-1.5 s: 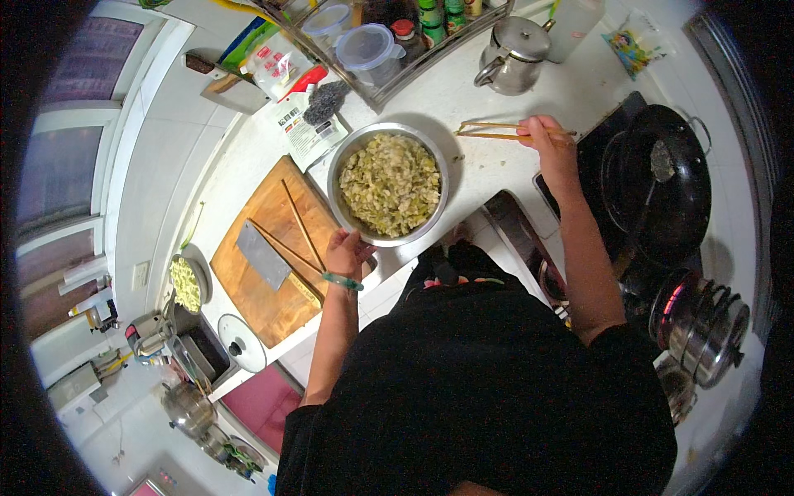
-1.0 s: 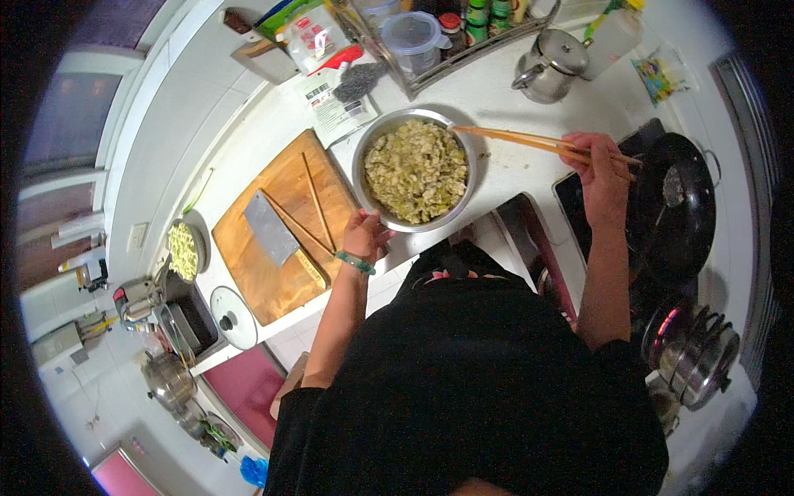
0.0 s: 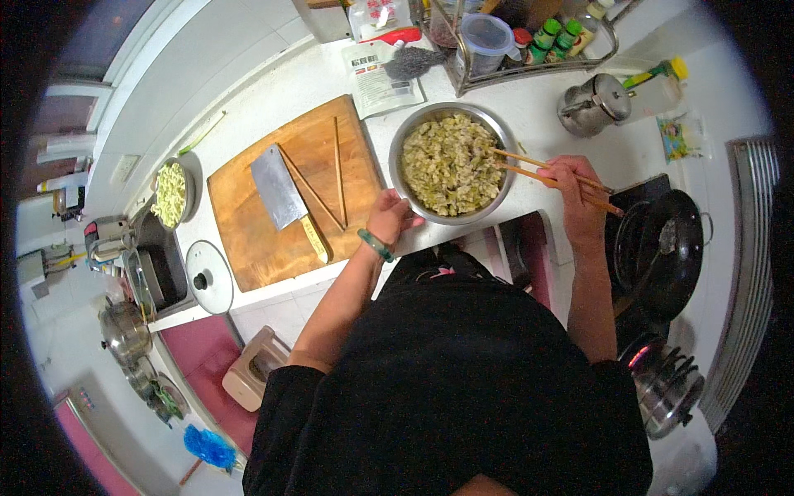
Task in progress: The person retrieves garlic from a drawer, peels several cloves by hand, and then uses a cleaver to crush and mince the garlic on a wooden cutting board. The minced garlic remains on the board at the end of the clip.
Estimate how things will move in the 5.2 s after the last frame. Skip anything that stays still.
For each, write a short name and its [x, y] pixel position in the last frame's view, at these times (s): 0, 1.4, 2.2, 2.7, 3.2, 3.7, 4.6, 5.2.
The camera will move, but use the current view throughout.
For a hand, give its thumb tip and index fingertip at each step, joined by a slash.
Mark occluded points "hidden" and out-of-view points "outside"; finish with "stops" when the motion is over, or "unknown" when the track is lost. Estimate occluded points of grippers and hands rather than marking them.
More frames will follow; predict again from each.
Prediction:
long wooden chopsticks pair: [558, 180] [541, 185] stops
wooden-handled cleaver: [287, 198] [289, 196] [241, 191] [239, 184] [230, 191] stops
thin wooden chopsticks pair: [325, 180] [325, 180] [325, 180] [360, 156] [386, 121] stops
left hand: [406, 201]/[406, 193] [333, 248]/[310, 237] [238, 249]/[228, 238] [238, 241]/[227, 229] [290, 293]/[284, 287] [274, 298]/[260, 290] [274, 293]/[267, 290] [272, 294]/[268, 291]
right hand: [558, 170]/[550, 170] [494, 240]/[496, 241] [354, 219]/[356, 186] [364, 180]/[357, 157] [326, 216]/[329, 209] [361, 294]/[360, 295] [326, 254]/[326, 249] [337, 255]/[335, 249]

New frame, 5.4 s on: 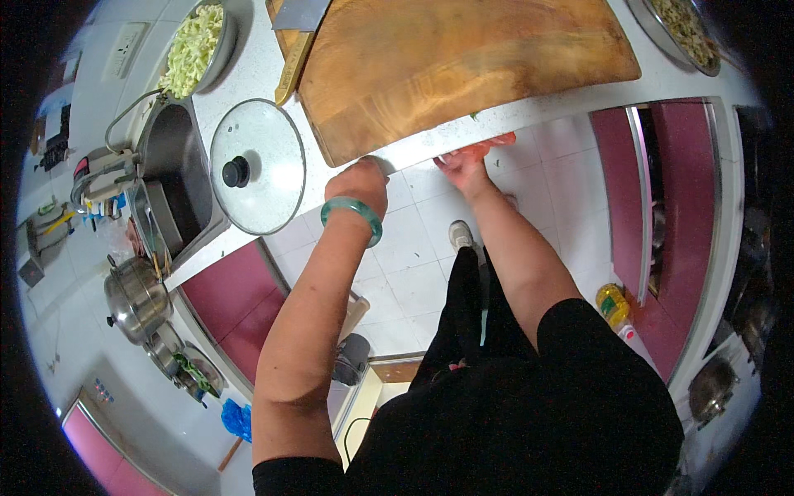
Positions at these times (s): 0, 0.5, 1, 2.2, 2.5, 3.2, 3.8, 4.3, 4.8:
kitchen drawer: hidden [420, 187] [449, 250] [449, 256] stops
clear bag of yellow food: hidden hidden [467, 156] [467, 156] [467, 156] [467, 179] [492, 221] [512, 265] [237, 147]
crumpled clear plastic bag: hidden [424, 167] [424, 167] [415, 202] [413, 202] [388, 205] [406, 203] [381, 240] [381, 240]
left hand: [383, 179]/[367, 177] [377, 179]/[364, 174] [377, 172]/[364, 169] [440, 253]/[421, 230] [447, 222]/[434, 186] [352, 211]/[353, 212] [402, 232]/[387, 215] [477, 275]/[466, 259] [187, 153]/[187, 140]
right hand: [461, 134]/[449, 130] [472, 176]/[454, 171] [489, 240]/[474, 240] [460, 190]/[455, 191] [462, 194]/[456, 196] [487, 203]/[481, 212] [533, 256]/[525, 263] [505, 350]/[488, 351] [498, 265]/[476, 236]

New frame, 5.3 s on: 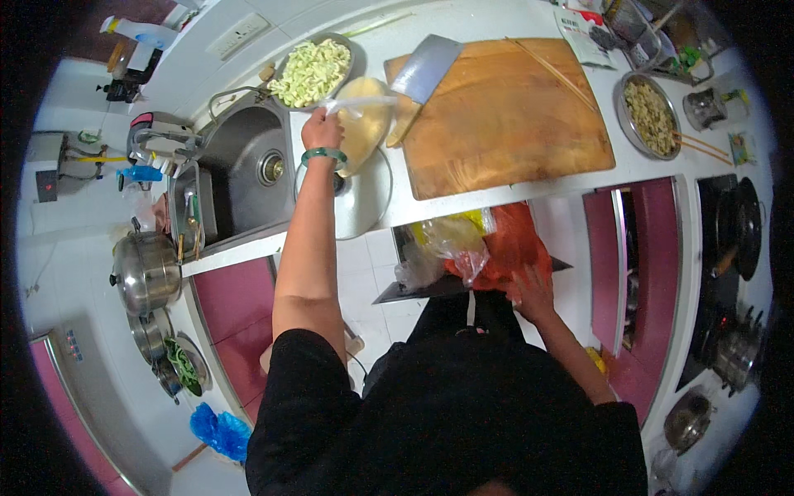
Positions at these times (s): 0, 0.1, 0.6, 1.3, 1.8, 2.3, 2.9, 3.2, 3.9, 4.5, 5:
orange plastic bag: [512, 252] [513, 249] [514, 237] [509, 235] [503, 240] [503, 251] [506, 253] [501, 256] [504, 255] [522, 236] [522, 236]
garlic bulb: hidden hidden hidden hidden hidden hidden [500, 228] hidden hidden [462, 253] [356, 277]
left hand: [327, 111]/[330, 111] [328, 114]/[330, 113] [470, 240]/[468, 228] [486, 251]/[478, 234] [460, 256]/[459, 248] [481, 285]/[486, 279] [479, 293]/[485, 285] [483, 302]/[489, 289] [475, 291]/[475, 273] [446, 264]/[446, 257] [346, 298]/[354, 292]
right hand: [514, 298]/[518, 272] [514, 288]/[518, 265] [527, 257]/[531, 260] [525, 242]/[525, 244] [541, 246]/[542, 247] [538, 243]/[539, 240] [513, 224]/[508, 218] [497, 230]/[495, 230] [488, 237]/[486, 232] [476, 244]/[459, 237] [361, 284]/[355, 265]

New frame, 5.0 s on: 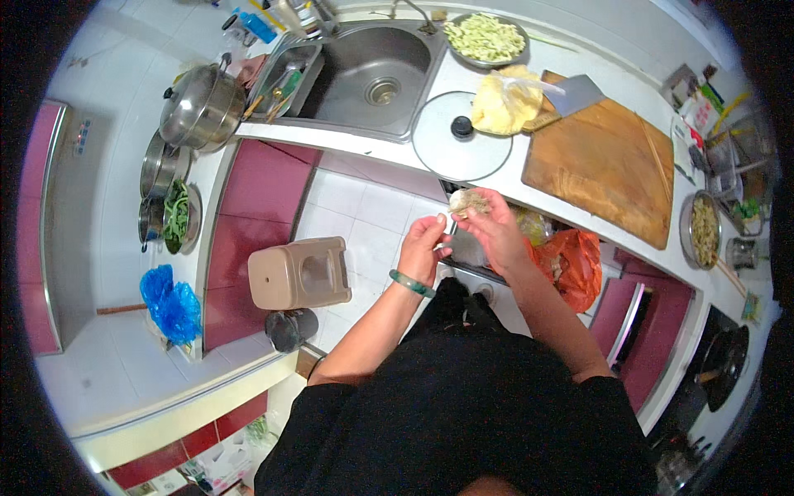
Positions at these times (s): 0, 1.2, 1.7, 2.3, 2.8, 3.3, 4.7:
garlic bulb: [468, 202] [223, 277] [215, 331] [206, 354] stops
left hand: [440, 217]/[444, 219] [228, 281]/[221, 278] [216, 333]/[213, 332] [207, 355]/[205, 355] stops
right hand: [471, 209]/[470, 193] [220, 276]/[224, 274] [215, 326]/[219, 329] [201, 349]/[205, 351] [202, 349]/[205, 352] [197, 358]/[201, 357] [203, 354]/[207, 356]

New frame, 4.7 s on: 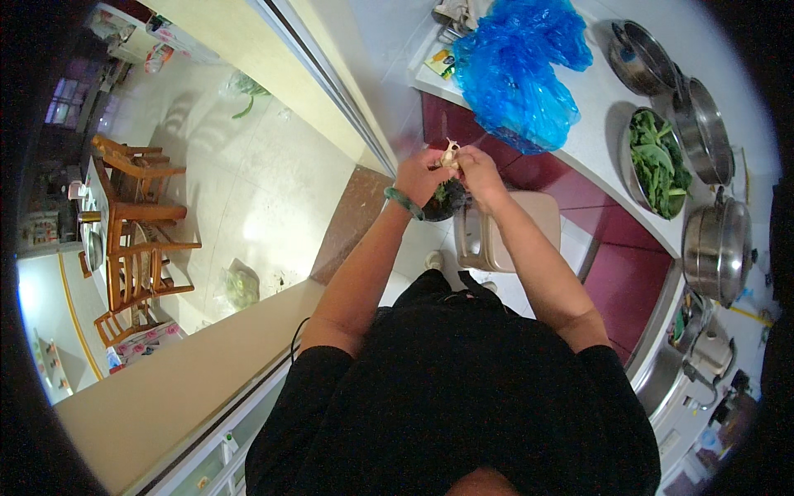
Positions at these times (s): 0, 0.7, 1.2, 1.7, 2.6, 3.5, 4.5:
garlic bulb: [449, 157] [441, 154] [450, 153] [472, 148] [502, 171] [499, 173] [470, 143]
left hand: [453, 171]/[448, 158] [445, 169]/[441, 156] [448, 169]/[446, 158] [450, 160]/[451, 151] [435, 191]/[429, 169] [398, 287]/[406, 288] [452, 152]/[453, 158]
right hand: [458, 154]/[453, 162] [446, 152]/[445, 159] [452, 154]/[450, 159] [470, 150]/[465, 151] [501, 170]/[496, 170] [500, 169]/[498, 171] [465, 140]/[461, 146]

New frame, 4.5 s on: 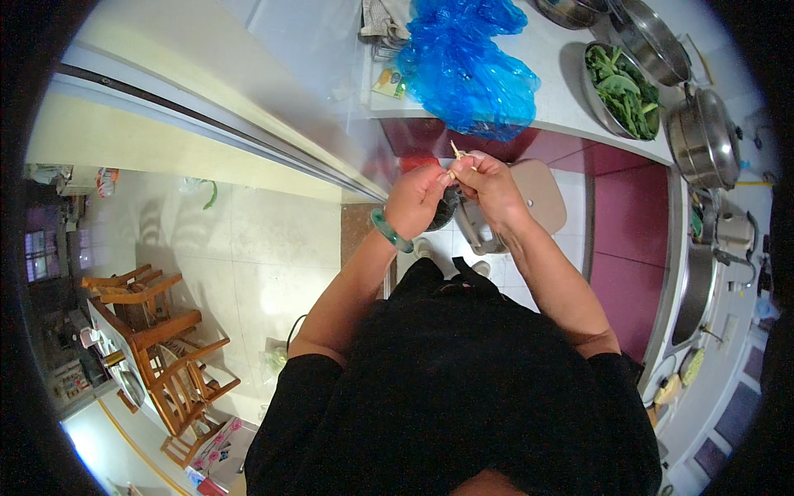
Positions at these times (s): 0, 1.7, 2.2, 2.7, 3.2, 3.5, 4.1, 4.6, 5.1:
garlic clove: hidden [451, 154] [447, 168] [447, 171] [443, 168] [436, 164] [438, 167] [440, 169] [426, 166]
left hand: [448, 179]/[449, 183] [438, 165]/[433, 159] [444, 177]/[442, 182] [440, 174]/[444, 185] [432, 170]/[441, 176] [435, 171]/[442, 160] [438, 175]/[433, 153] [431, 173]/[434, 160] [420, 162]/[436, 157]

